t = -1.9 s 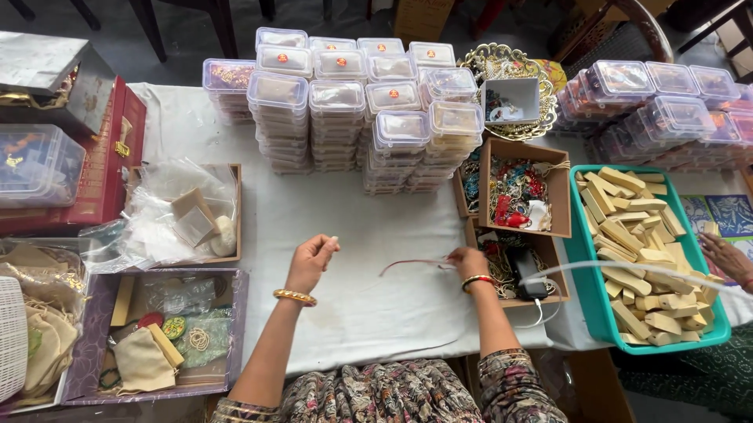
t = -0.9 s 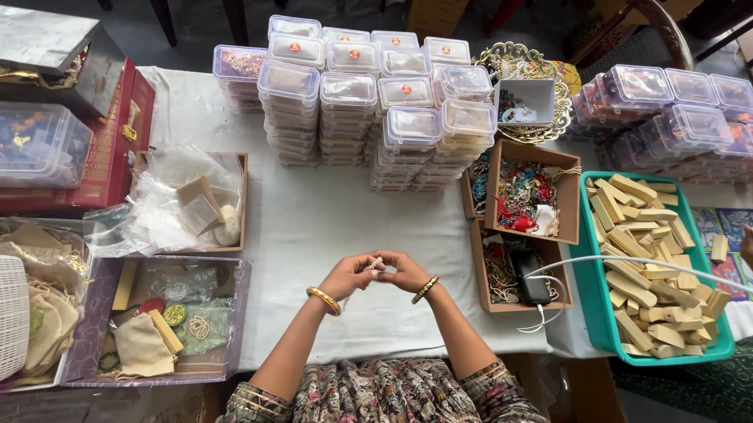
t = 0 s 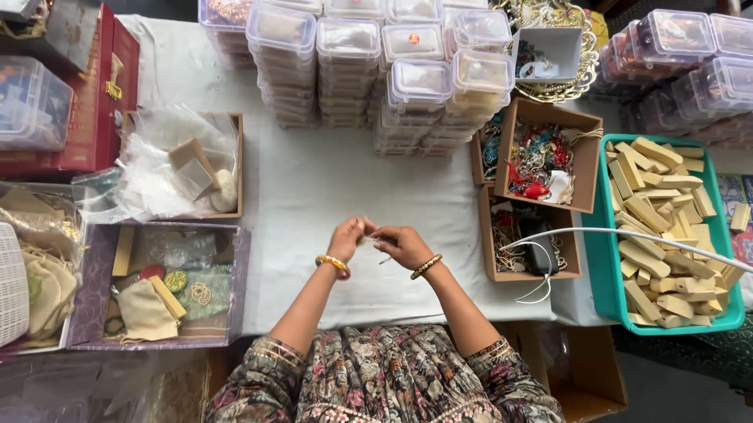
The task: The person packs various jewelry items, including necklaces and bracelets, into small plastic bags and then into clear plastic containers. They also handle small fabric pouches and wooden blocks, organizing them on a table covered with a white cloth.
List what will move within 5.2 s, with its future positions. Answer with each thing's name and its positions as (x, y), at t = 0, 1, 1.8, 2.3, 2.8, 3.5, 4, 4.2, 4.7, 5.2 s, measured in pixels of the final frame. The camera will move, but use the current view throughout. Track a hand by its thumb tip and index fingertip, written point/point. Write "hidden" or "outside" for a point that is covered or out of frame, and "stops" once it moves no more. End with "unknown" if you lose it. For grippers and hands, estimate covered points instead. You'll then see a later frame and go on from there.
left hand: (360, 220)/(369, 228) (354, 243)/(354, 234) (372, 243)/(377, 239) (377, 245)/(377, 245) (376, 243)/(380, 242) (380, 238)/(380, 243) (382, 235)/(383, 233) (382, 236)/(380, 235) (381, 234)/(381, 235) (368, 236)/(372, 232)
right hand: (375, 246)/(372, 238) (365, 257)/(366, 250) (377, 246)/(379, 243) (378, 245)/(383, 243) (381, 242)/(384, 240) (380, 237)/(386, 237) (383, 234)/(389, 232) (381, 235)/(386, 233) (382, 233)/(388, 231) (397, 225)/(399, 224)

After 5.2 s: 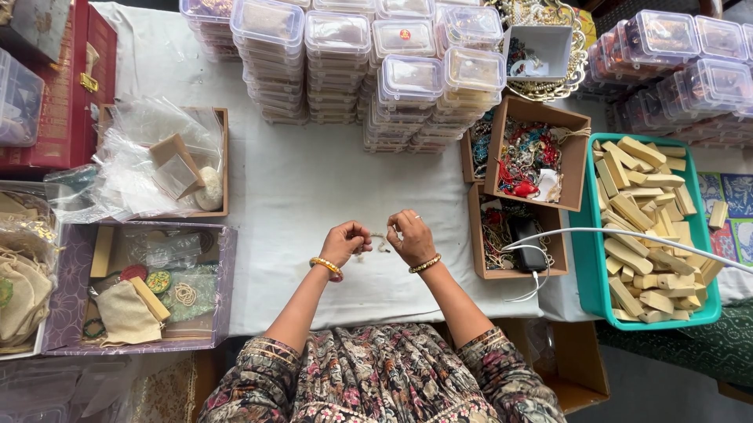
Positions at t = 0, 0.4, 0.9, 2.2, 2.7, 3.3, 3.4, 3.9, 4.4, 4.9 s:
beaded necklace: (375, 243) (363, 246) (357, 244) (352, 241) (369, 241) (357, 238) (364, 241) (352, 229) (357, 241) (377, 244)
left hand: (362, 237)/(366, 233) (367, 244)/(364, 207) (329, 239)/(335, 222) (347, 225)/(353, 226) (360, 225)/(379, 234) (356, 227)/(369, 229) (361, 228)/(376, 234) (339, 213)/(357, 211) (358, 229)/(368, 230) (382, 256)/(392, 244)
right hand: (391, 226)/(393, 225) (376, 240)/(369, 234) (385, 254)/(389, 244) (368, 263)/(370, 261) (387, 224)/(387, 223) (381, 234)/(375, 221) (384, 239)/(372, 211) (364, 250)/(357, 244) (364, 248)/(368, 240) (399, 223)/(375, 216)

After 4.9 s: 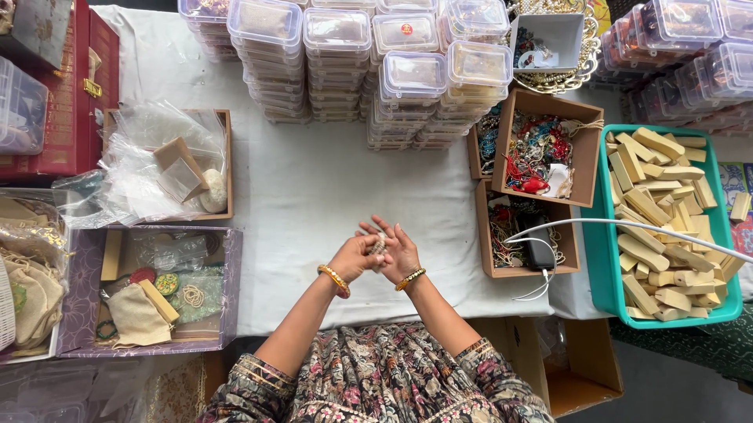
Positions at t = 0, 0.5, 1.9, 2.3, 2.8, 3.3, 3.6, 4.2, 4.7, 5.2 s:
beaded necklace: (376, 244) (374, 248) (363, 242) (365, 242) (364, 242) (363, 239) (370, 245) (351, 258) (375, 268) (378, 270)
left hand: (382, 256)/(392, 243) (364, 253)/(367, 245) (346, 243)/(357, 227) (343, 247)/(368, 236) (357, 243)/(351, 238) (347, 238)/(353, 224) (361, 252)/(360, 228) (201, 215)/(192, 197) (151, 180)/(126, 170) (151, 170)/(127, 162)
right hand: (398, 223)/(375, 215) (390, 230)/(354, 237) (387, 221)/(356, 224) (388, 219)/(354, 224) (384, 221)/(352, 225) (384, 219)/(353, 221) (380, 221)/(353, 222) (349, 245)/(339, 243) (373, 253)/(365, 250) (374, 257)/(367, 255)

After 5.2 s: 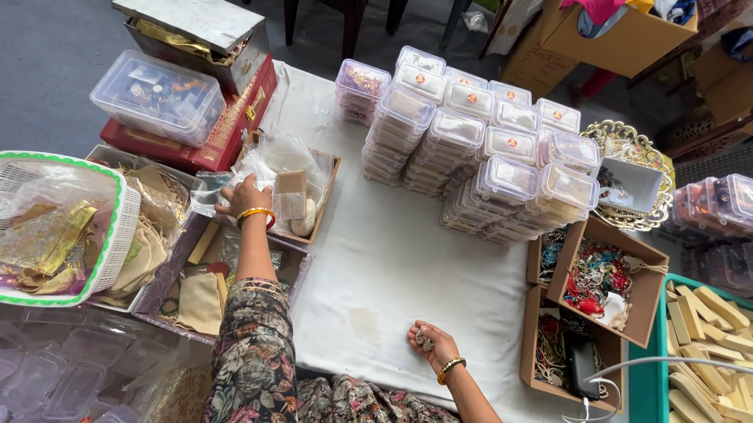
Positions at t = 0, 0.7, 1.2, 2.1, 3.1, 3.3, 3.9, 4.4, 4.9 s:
beaded necklace: (424, 341) (427, 343) (429, 339) (436, 327) (425, 297) (424, 297) stops
small clear zip bag: hidden hidden (312, 161) (402, 255) (399, 267) (401, 266) (403, 271) (402, 270) (417, 287)
left hand: (269, 189)/(255, 177) (269, 173)/(264, 159) (317, 162)/(314, 155) (408, 291)/(412, 268) (405, 288)/(404, 286) (405, 289)/(405, 288) (413, 293)/(411, 290) stops
right hand: (424, 327)/(416, 322) (425, 329)/(418, 325) (427, 325)/(420, 322) (441, 313)/(430, 309) (435, 285)/(423, 280) (433, 285)/(422, 281) (435, 287)/(424, 284) (437, 285)/(423, 284) (429, 300)/(423, 291)

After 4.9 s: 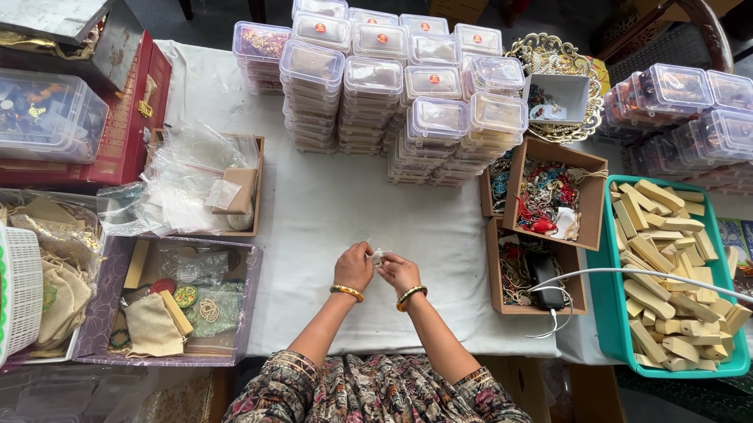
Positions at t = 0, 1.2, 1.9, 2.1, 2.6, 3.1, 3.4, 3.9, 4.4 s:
beaded necklace: (378, 260) (379, 257) (387, 251) (387, 244) (380, 264) (380, 265) (384, 245) (386, 255) (381, 249)
small clear zip bag: (373, 253) (374, 243) (386, 239) (387, 236) (380, 257) (381, 260) (384, 242) (386, 252) (382, 246)
left hand: (367, 257)/(368, 253) (366, 238)/(368, 237) (379, 250)/(381, 240) (379, 238)/(381, 236) (369, 251)/(364, 244) (365, 252)/(366, 247) (365, 241)/(378, 238) (378, 277)/(381, 246) (373, 255)/(376, 236)
right hand: (388, 262)/(381, 255) (393, 246)/(393, 246) (400, 246)/(401, 245) (401, 241)/(402, 241) (393, 255)/(398, 258) (390, 261)/(394, 255) (399, 248)/(394, 240) (394, 270)/(394, 241) (387, 257)/(392, 227)

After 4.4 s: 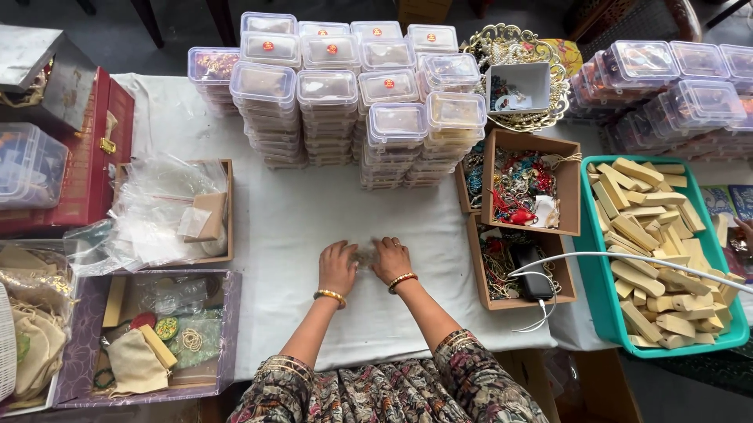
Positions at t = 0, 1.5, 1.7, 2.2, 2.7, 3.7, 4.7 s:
beaded necklace: (365, 256) (394, 244) (375, 254) (387, 264) (417, 255) (409, 284) (400, 288)
small clear zip bag: (365, 254) (390, 242) (372, 248) (385, 259) (416, 253) (408, 282) (399, 286)
gold mesh pouch: hidden hidden hidden outside outside outside (232, 250)
left hand: (357, 263)/(358, 244) (371, 253)/(355, 243) (368, 248)/(375, 248) (368, 272)/(350, 250) outside (127, 319)/(123, 308) (258, 278)/(256, 273)
right hand: (371, 264)/(374, 233) (389, 250)/(385, 237) (387, 269)/(377, 237) (382, 258)/(369, 260) (416, 240)/(409, 239) (406, 272)/(404, 272) (396, 275)/(392, 274)

